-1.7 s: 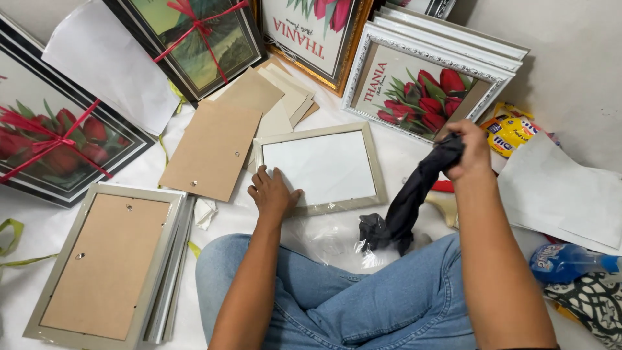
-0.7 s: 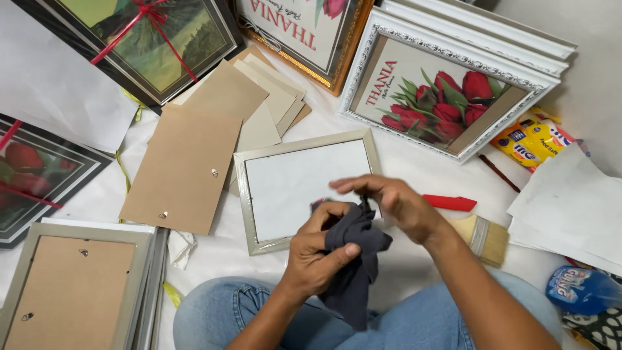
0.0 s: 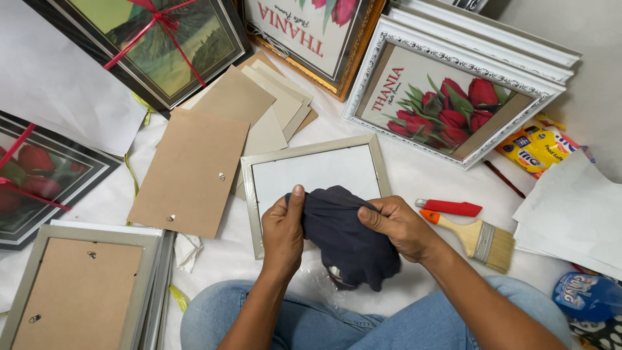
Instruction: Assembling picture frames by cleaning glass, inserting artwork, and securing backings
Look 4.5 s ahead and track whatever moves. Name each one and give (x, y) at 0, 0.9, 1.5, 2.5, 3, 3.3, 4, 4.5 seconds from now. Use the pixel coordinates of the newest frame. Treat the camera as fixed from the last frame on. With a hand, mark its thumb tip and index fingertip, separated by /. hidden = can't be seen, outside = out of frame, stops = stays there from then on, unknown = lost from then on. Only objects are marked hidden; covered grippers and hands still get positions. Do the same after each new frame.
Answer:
dark gray cloth: (348, 233) (345, 201) (360, 193) (397, 165) (407, 156) (408, 153) (405, 151) (415, 149)
white paper insert sheet: (311, 179) (311, 179) (311, 179) (317, 190) (313, 183) (315, 180) (299, 181) (289, 181)
left hand: (297, 189)/(306, 205) (312, 194)/(331, 195) (336, 194)/(349, 216) (292, 196)/(252, 185) (301, 200)/(262, 193) (296, 201)/(273, 194) (281, 201)/(239, 198) (248, 199)/(238, 197)
right hand: (363, 205)/(364, 227) (359, 190)/(354, 208) (368, 181)/(355, 168) (393, 152)/(399, 155) (404, 139)/(412, 149) (408, 136)/(416, 145) stops

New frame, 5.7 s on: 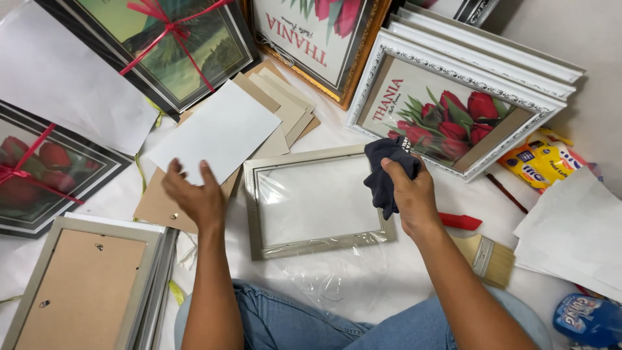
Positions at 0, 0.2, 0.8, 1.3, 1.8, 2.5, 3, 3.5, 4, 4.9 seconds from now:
dark gray cloth: (387, 171) (367, 182) (321, 204) (286, 187) (286, 233) (282, 184) (303, 218) (315, 177) (294, 185) (346, 192)
left hand: (203, 163)/(175, 160) (250, 176)/(227, 160) (251, 200)/(247, 191) (244, 196)/(244, 191) (258, 199)/(248, 189) (253, 197)/(242, 182) (255, 199)/(242, 182) (253, 199)/(241, 183) (252, 200)/(244, 185) (341, 215)/(345, 183)
right hand: (382, 158)/(391, 163) (358, 177)/(369, 166) (311, 230)/(315, 199) (273, 199)/(258, 185) (280, 248)/(267, 240) (272, 187)/(262, 180) (304, 229)/(293, 224) (309, 190)/(312, 176) (298, 197)/(289, 183) (366, 204)/(360, 189)

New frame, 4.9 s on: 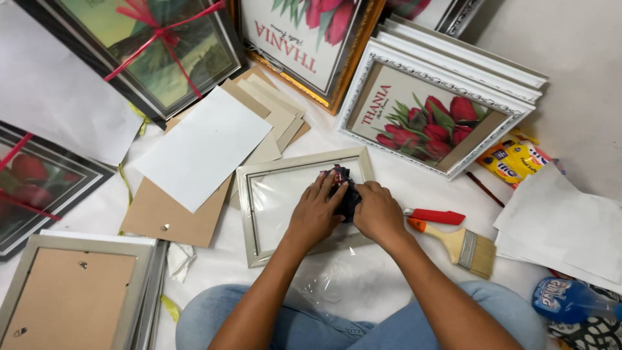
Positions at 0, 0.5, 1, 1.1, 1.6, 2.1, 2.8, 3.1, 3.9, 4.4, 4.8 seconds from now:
dark gray cloth: (343, 192) (356, 174) (346, 190) (345, 203) (349, 183) (341, 192) (334, 190) (332, 180) (324, 211) (317, 188) (304, 232)
left hand: (339, 215)/(343, 183) (354, 182)/(355, 163) (339, 197)/(342, 190) (337, 207)/(342, 201) (340, 185)/(342, 177) (332, 198)/(336, 192) (322, 198)/(326, 184) (318, 186)/(318, 176) (310, 216)/(312, 201) (304, 194)/(303, 182) (291, 240)/(294, 224)
right hand: (363, 203)/(357, 189) (358, 222)/(370, 195) (372, 218)/(372, 213) (370, 216)/(369, 212) (368, 215)/(367, 215) (364, 216)/(365, 215) (365, 216)/(363, 219) (364, 215)/(363, 219) (360, 219)/(360, 223) stops

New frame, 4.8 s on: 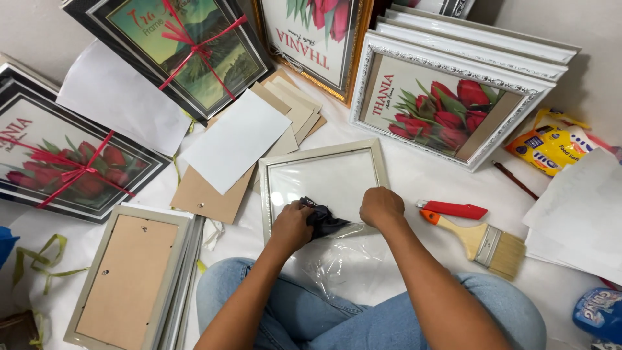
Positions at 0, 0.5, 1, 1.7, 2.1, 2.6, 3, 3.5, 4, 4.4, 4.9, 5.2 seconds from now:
dark gray cloth: (321, 219) (300, 178) (302, 200) (307, 193) (308, 178) (326, 218) (334, 186) (339, 191) (344, 206) (351, 167) (350, 196) (354, 213)
left hand: (307, 227)/(312, 212) (284, 176)/(288, 170) (285, 203)/(291, 192) (291, 191)/(297, 183) (295, 181)/(296, 171) (311, 226)/(314, 216) (319, 188)/(319, 182) (326, 193)/(325, 189) (332, 210)/(336, 202) (334, 163)/(335, 161) (343, 199)/(345, 194) (349, 219)/(352, 214)
right hand: (373, 208)/(375, 211) (371, 207)/(373, 210) (371, 206)/(373, 208) (364, 215)/(368, 188) (363, 212)/(367, 188) (368, 209)/(368, 188) (369, 209)/(369, 186) (370, 201)/(369, 186) (372, 202)/(369, 186) (370, 199)/(373, 184) (372, 194)/(372, 196) (376, 195)/(382, 186)

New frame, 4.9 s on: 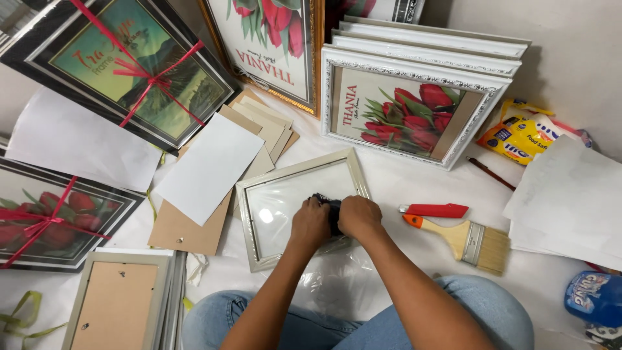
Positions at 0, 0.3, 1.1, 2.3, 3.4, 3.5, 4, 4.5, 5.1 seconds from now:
dark gray cloth: (330, 212) (336, 229) (344, 183) (339, 182) (302, 195) (300, 196) (300, 229) (336, 223) (315, 202)
left hand: (323, 216)/(325, 211) (331, 236)/(334, 230) (343, 195)/(345, 189) (326, 183)/(326, 177) (286, 200)/(289, 188) (284, 202)/(286, 189) (288, 236)/(287, 223) (327, 228)/(329, 218) (301, 206)/(303, 195)
right hand: (350, 209)/(352, 210) (354, 209)/(360, 199) (356, 209)/(363, 199) (354, 212)/(359, 201) (354, 215)/(362, 195) (354, 215)/(362, 195) (353, 211)/(362, 195) (346, 200)/(360, 200) (351, 209)/(360, 195)

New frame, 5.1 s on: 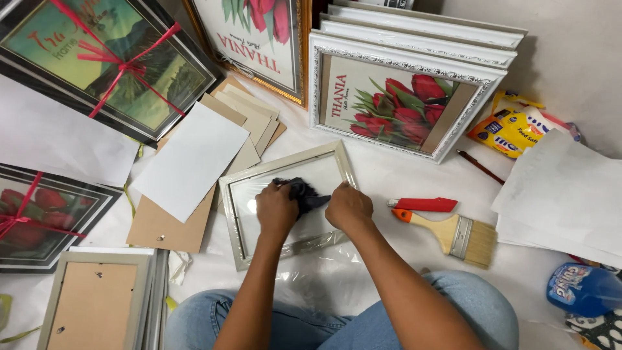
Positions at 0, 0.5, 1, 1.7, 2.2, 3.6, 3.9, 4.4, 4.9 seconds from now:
dark gray cloth: (302, 195) (315, 184) (277, 189) (330, 180) (275, 220) (291, 219) (326, 194) (293, 200) (292, 190)
left hand: (288, 200)/(289, 189) (305, 191)/(305, 177) (269, 198)/(259, 192) (319, 191)/(316, 180) (264, 232)/(261, 218) (281, 229)/(274, 221) (325, 213)/(320, 204) (282, 212)/(273, 200) (287, 199)/(275, 199)

